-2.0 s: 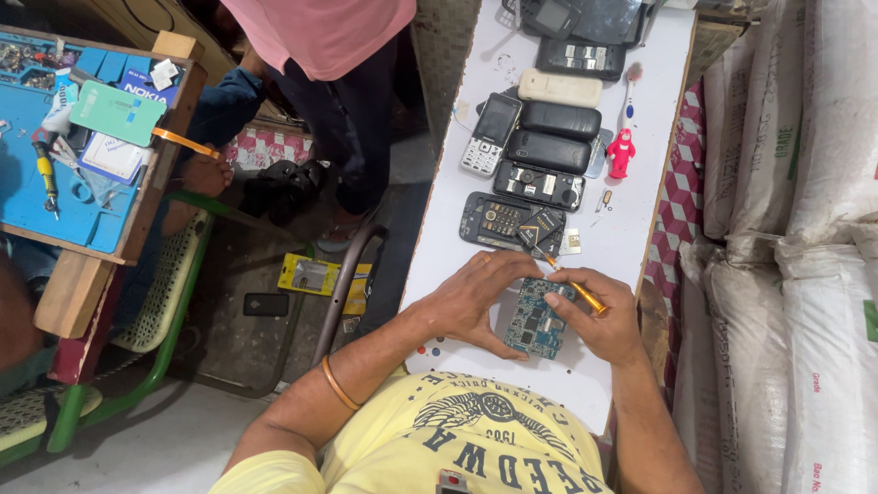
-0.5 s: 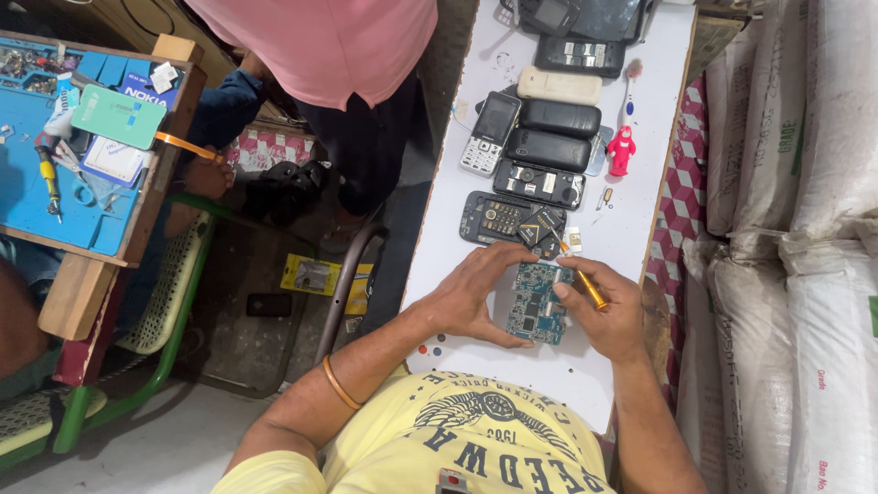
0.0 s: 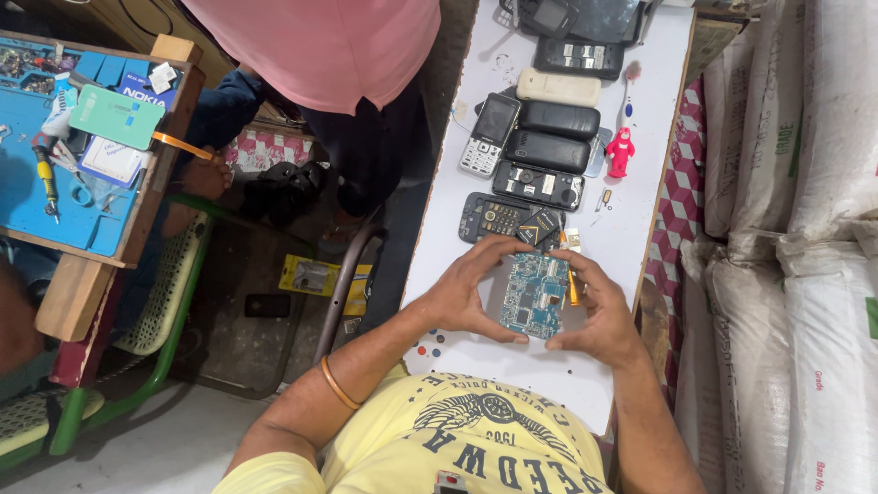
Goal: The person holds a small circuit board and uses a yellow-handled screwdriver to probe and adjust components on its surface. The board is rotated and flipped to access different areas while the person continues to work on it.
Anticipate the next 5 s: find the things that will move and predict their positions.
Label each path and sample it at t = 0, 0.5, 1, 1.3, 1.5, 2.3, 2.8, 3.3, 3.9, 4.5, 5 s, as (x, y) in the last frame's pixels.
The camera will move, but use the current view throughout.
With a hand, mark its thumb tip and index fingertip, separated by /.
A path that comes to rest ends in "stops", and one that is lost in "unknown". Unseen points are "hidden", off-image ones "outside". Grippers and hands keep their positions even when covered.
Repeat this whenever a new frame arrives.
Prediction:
small blue-green circuit board: (535, 295) (530, 303) (530, 303) (531, 305) (533, 306) (530, 307) (528, 310) (535, 303) (535, 282) (526, 261) (529, 268)
yellow-handled screwdriver: (571, 277) (565, 274) (561, 263) (559, 260) (558, 260) (561, 260) (558, 259) (567, 254) (575, 259) stops
left hand: (516, 343)/(529, 249) (512, 349)/(526, 257) (511, 350)/(527, 256) (511, 351)/(529, 258) (512, 354)/(531, 258) (507, 363)/(533, 259) (508, 365)/(530, 262) (513, 352)/(533, 255) (519, 330)/(524, 226) (517, 308)/(509, 208) (517, 309)/(516, 230)
right hand: (545, 349)/(555, 255) (535, 356)/(549, 264) (536, 371)/(547, 260) (536, 373)/(547, 263) (535, 370)/(548, 264) (535, 366)/(550, 263) (533, 368)/(545, 267) (534, 359)/(553, 263) (534, 337)/(568, 246) (540, 303)/(563, 243) (546, 298)/(561, 251)

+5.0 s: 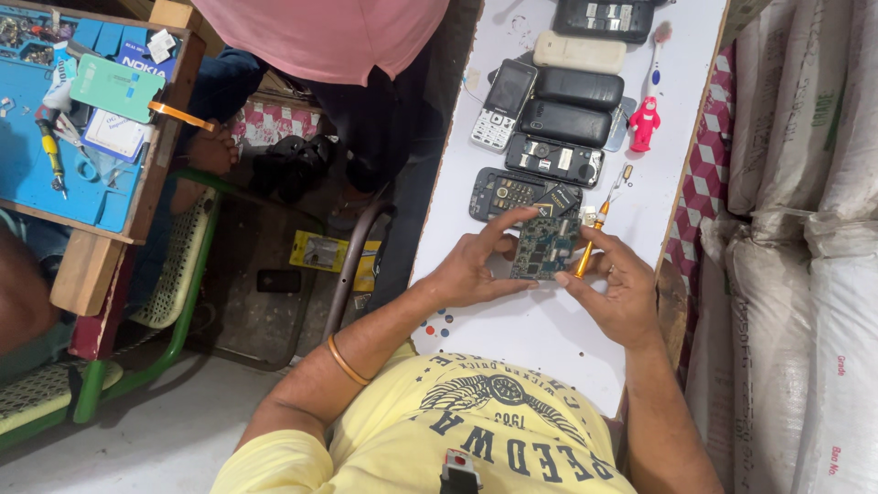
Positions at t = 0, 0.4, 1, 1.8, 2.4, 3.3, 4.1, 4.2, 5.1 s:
small blue-green circuit board: (545, 248) (550, 256) (558, 256) (562, 267) (558, 265) (555, 268) (549, 269) stops
yellow-handled screwdriver: (591, 242) (580, 242) (584, 239) (588, 255) (590, 258) (585, 258) (574, 251) (571, 252) (569, 257)
left hand: (531, 290)/(533, 208) (536, 292)/(524, 218) (533, 284)/(534, 225) (539, 309)/(534, 231) (540, 310)/(532, 228) (538, 309)/(534, 230) (535, 300)/(537, 239) (535, 299)/(537, 240) (530, 304)/(547, 242)
right hand: (561, 279)/(580, 231) (567, 277)/(575, 256) (578, 269)/(587, 250) (587, 273)/(589, 252) (583, 276)/(586, 253) (580, 278)/(581, 254) (573, 281)/(575, 260) (570, 282)/(573, 261) (567, 287)/(568, 264)

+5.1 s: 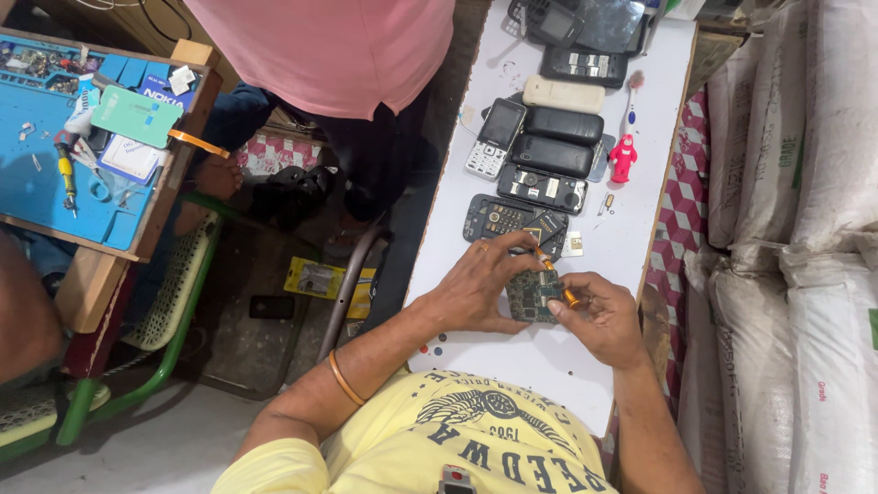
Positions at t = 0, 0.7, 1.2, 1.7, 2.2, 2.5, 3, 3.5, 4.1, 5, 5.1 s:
small blue-green circuit board: (534, 295) (533, 273) (532, 269) (528, 267) (532, 257) (534, 265) (536, 271) (533, 279) (542, 282) stops
yellow-handled screwdriver: (557, 280) (567, 279) (567, 284) (568, 287) (567, 282) (570, 285) (571, 283) (566, 292) (562, 283) (574, 288) (575, 289)
left hand: (521, 326)/(536, 265) (524, 313)/(526, 227) (525, 317)/(519, 218) (519, 314)/(514, 215) (528, 305)/(503, 203) (523, 301)/(515, 221) (518, 298)/(513, 242) (522, 303)/(513, 247) (520, 297)/(515, 249) (526, 307)/(517, 245) (527, 311)/(514, 246)

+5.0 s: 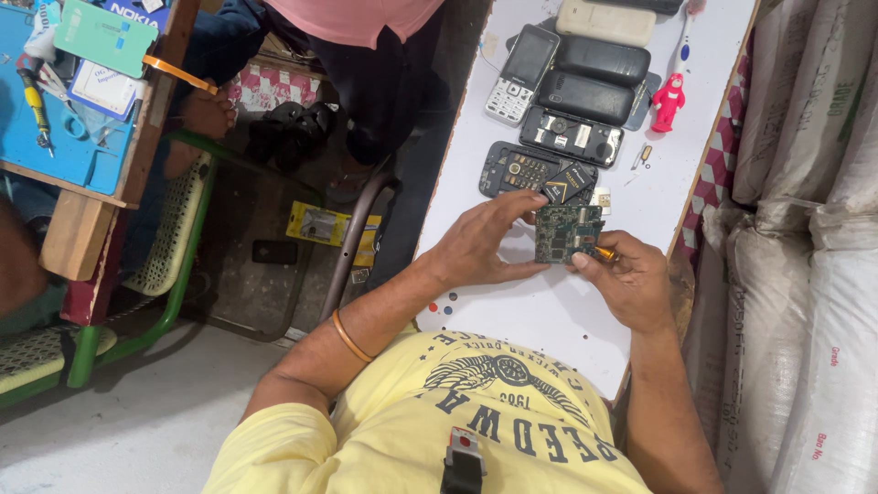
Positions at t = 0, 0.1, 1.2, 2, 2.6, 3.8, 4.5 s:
small blue-green circuit board: (567, 235) (564, 234) (559, 241) (555, 243) stops
left hand: (542, 267)/(540, 200) (543, 271)/(537, 200) (540, 279)/(544, 205) (537, 277)/(546, 211) (534, 276)/(552, 211) stops
right hand: (579, 261)/(580, 251) (579, 262)/(580, 251) (574, 268)/(572, 257) (570, 268)/(568, 258) stops

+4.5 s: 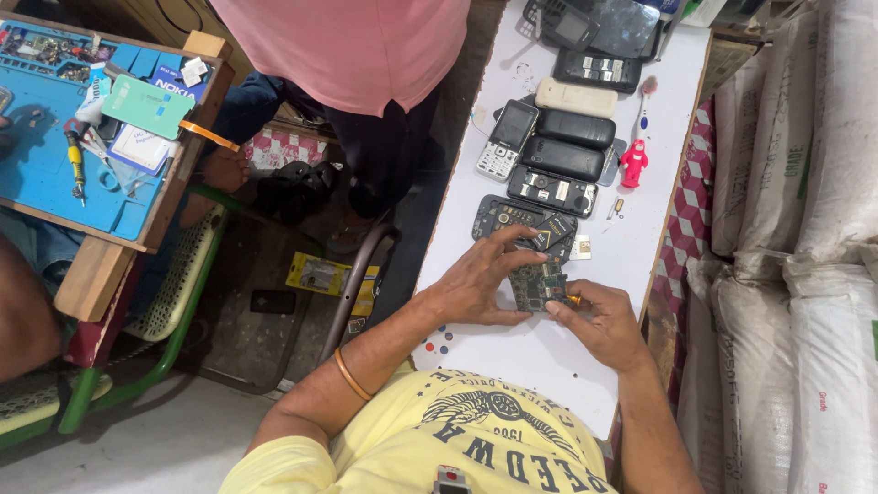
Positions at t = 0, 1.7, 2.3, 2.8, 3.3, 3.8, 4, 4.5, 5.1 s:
small blue-green circuit board: (538, 285) (552, 280) (572, 269) (576, 284) (564, 283) (561, 283) (562, 284) (558, 288) (552, 291)
yellow-handled screwdriver: (572, 298) (584, 299) (603, 291) (582, 278) (596, 301) (593, 300) (593, 302) (592, 304) (586, 306)
right hand: (552, 308)/(550, 299) (564, 307)/(563, 297) (582, 296)/(585, 287) (581, 304)/(582, 297) (574, 308)/(575, 297) (573, 310)/(572, 301) (574, 311)/(573, 300) (573, 313)/(571, 300) (568, 316)/(565, 304)

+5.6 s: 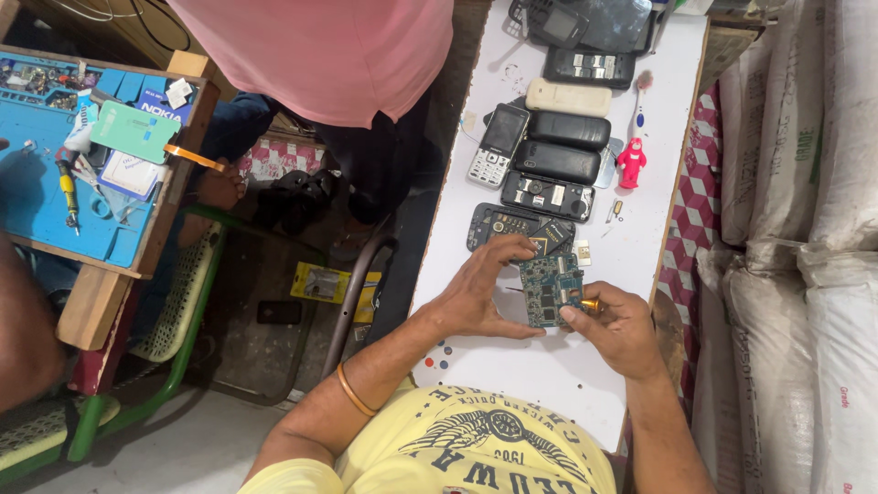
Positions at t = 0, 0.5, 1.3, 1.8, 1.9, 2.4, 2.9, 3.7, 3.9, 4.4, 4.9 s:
small blue-green circuit board: (551, 291) (550, 291) (547, 293) (545, 295) (546, 293) (543, 295) (541, 297) (552, 315) (545, 287) (558, 305) (565, 311)
yellow-handled screwdriver: (586, 303) (583, 304) (581, 306) (580, 307) (581, 307) (577, 306) (576, 309) (585, 271) (616, 275) (629, 333) (632, 329)
left hand: (535, 332)/(529, 252) (534, 333)/(532, 253) (533, 336)/(538, 257) (532, 336)/(538, 259) (533, 337)/(539, 258) (535, 339)/(543, 261) (533, 344)/(545, 261) (532, 350)/(552, 266) (535, 335)/(536, 250) (539, 332)/(553, 277) (539, 339)/(553, 268)
right hand: (568, 313)/(565, 302) (564, 313)/(562, 304) (563, 316)/(560, 306) (562, 317)/(559, 307) (562, 316)/(559, 306) (559, 318)/(556, 308) (557, 321)/(556, 312) (596, 292)/(591, 284) (618, 288)/(615, 275) (587, 313)/(604, 284) (580, 306)/(596, 286)

